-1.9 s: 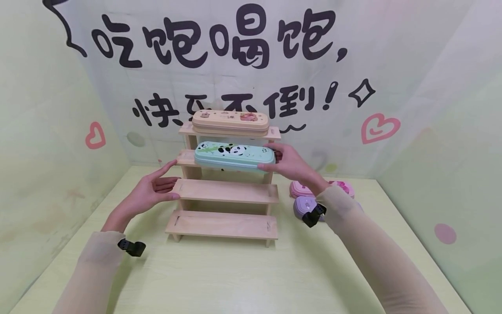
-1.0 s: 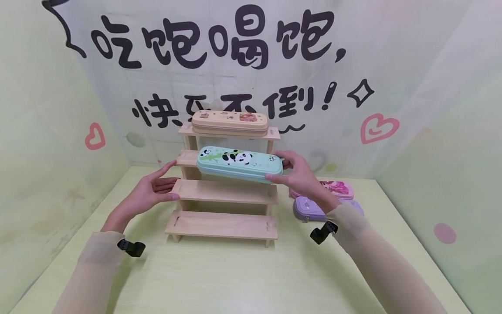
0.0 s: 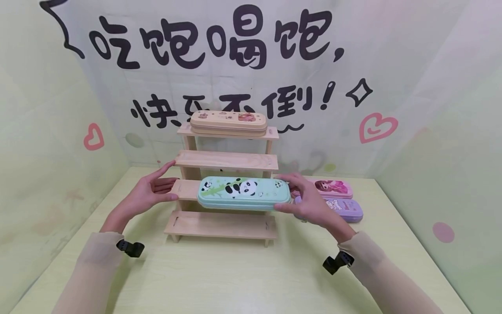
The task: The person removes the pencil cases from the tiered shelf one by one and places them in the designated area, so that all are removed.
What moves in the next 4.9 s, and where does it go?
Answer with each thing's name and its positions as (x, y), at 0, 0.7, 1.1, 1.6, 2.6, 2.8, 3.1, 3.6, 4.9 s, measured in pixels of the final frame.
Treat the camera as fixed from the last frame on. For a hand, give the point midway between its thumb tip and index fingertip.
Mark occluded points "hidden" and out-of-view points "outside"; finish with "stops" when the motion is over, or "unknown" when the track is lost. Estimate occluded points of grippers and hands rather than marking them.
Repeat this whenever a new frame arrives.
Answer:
mint green panda pencil case: (244, 193) (256, 212) (267, 217) (284, 220) (327, 227) (332, 229) (335, 234) stops
right hand: (275, 193) (288, 211) (299, 215) (317, 219) (359, 229) (364, 232) (367, 235) (366, 235) (367, 231)

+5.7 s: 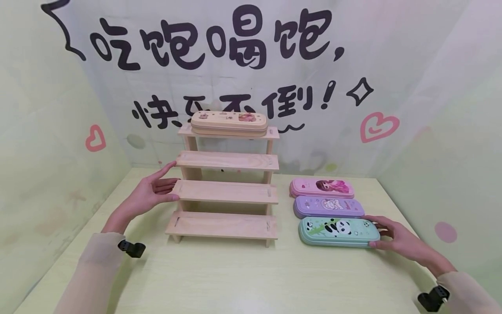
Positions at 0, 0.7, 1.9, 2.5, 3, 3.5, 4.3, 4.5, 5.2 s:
right hand: (369, 231) (370, 231) (351, 203) (307, 174) (283, 145) (269, 130) (258, 121) (258, 124) (263, 125)

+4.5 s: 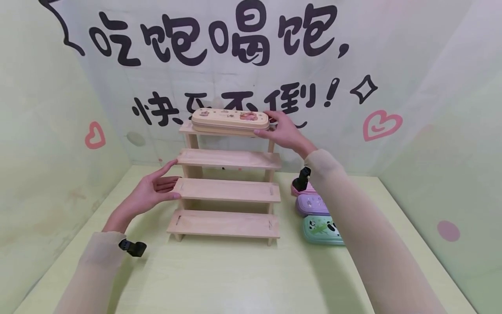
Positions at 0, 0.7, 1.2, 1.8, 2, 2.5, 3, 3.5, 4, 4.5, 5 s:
cream cartoon pencil case: (231, 121) (237, 122) (240, 123) (246, 128) (247, 130) (252, 144) (263, 167) (279, 186) (302, 204) (326, 224) (342, 243)
right hand: (260, 121) (266, 122) (268, 124) (275, 128) (276, 131) (284, 144) (297, 168) (314, 187) (337, 205) (363, 225) (380, 245)

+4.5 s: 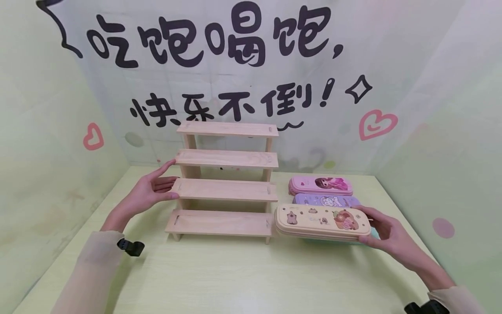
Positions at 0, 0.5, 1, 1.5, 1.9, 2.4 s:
cream cartoon pencil case: (322, 222) (338, 241) (352, 256) stops
right hand: (359, 223) (375, 242) (390, 255) stops

